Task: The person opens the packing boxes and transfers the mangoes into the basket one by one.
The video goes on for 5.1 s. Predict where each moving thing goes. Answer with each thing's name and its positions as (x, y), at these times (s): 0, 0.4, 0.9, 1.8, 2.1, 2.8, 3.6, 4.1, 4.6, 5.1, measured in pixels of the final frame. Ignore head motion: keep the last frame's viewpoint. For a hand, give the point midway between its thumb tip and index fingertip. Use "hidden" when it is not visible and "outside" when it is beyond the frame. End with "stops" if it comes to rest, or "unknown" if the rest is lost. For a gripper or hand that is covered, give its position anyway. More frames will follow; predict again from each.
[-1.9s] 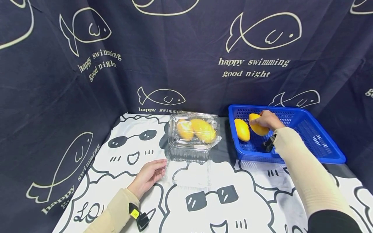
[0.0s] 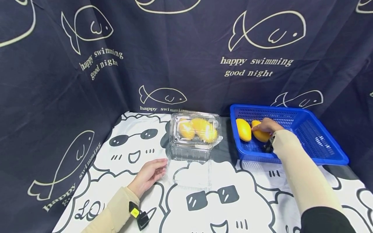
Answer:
right hand: (262, 128) (261, 127) (262, 127) (265, 124) (265, 121) (261, 116) (256, 115) (253, 117) (249, 120) (246, 122)

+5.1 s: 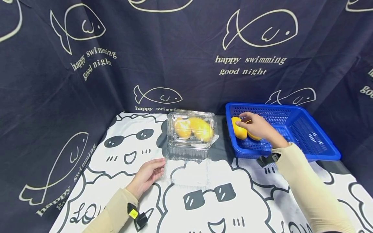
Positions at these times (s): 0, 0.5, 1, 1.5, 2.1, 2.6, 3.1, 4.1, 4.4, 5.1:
right hand: (241, 120) (237, 123) (232, 127) (225, 135) (218, 144) (214, 153) (213, 158) (214, 165) stops

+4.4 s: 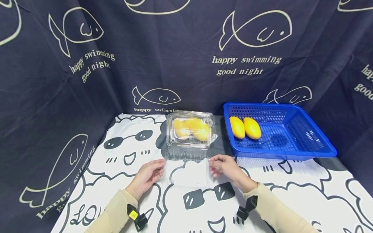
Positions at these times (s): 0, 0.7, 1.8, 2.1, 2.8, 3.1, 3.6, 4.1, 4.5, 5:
empty clear plastic clamshell box: (187, 159) (187, 158) (177, 146) (173, 142) (156, 137) (151, 139) (142, 141) (138, 143) (137, 144) (135, 143)
left hand: (167, 163) (168, 163) (156, 152) (150, 148) (135, 142) (128, 142) (121, 144) (116, 146) (114, 149) (113, 150)
right hand: (213, 164) (214, 162) (204, 149) (199, 145) (183, 139) (176, 139) (167, 142) (161, 144) (159, 144) (157, 144)

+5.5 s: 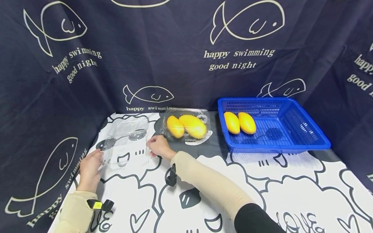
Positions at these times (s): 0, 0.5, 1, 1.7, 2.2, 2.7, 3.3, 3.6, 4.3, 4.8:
left hand: (102, 151) (106, 144) (113, 136) (131, 127) (146, 124) (156, 124) (162, 126) (163, 130) stops
right hand: (150, 145) (151, 141) (156, 134) (180, 120) (198, 117) (209, 121) (212, 126) (212, 126) stops

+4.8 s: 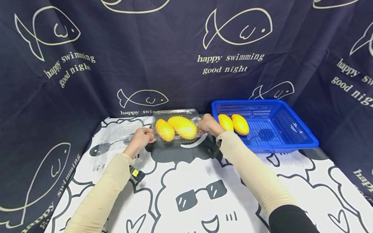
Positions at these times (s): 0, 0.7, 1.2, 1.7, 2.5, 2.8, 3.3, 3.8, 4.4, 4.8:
clear plastic box holding two mangoes: (176, 127) (176, 126) (176, 134) (178, 146) (181, 158) stops
left hand: (156, 134) (153, 135) (152, 143) (153, 158) (155, 169) (155, 170) (155, 170) (156, 177) (171, 181) (181, 179)
right hand: (204, 129) (203, 123) (207, 130) (210, 144) (212, 156) (212, 158) (211, 158) (213, 160) (212, 166) (210, 171)

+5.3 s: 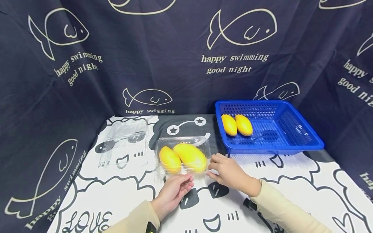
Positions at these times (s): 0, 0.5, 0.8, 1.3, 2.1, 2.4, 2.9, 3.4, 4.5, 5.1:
left hand: (196, 176) (201, 175) (203, 175) (204, 173) (206, 174) (206, 173) (200, 171) (193, 170) (171, 171) (171, 172)
right hand: (212, 173) (211, 173) (211, 172) (209, 172) (209, 168) (209, 164) (210, 164) (210, 165) (209, 168) (196, 166)

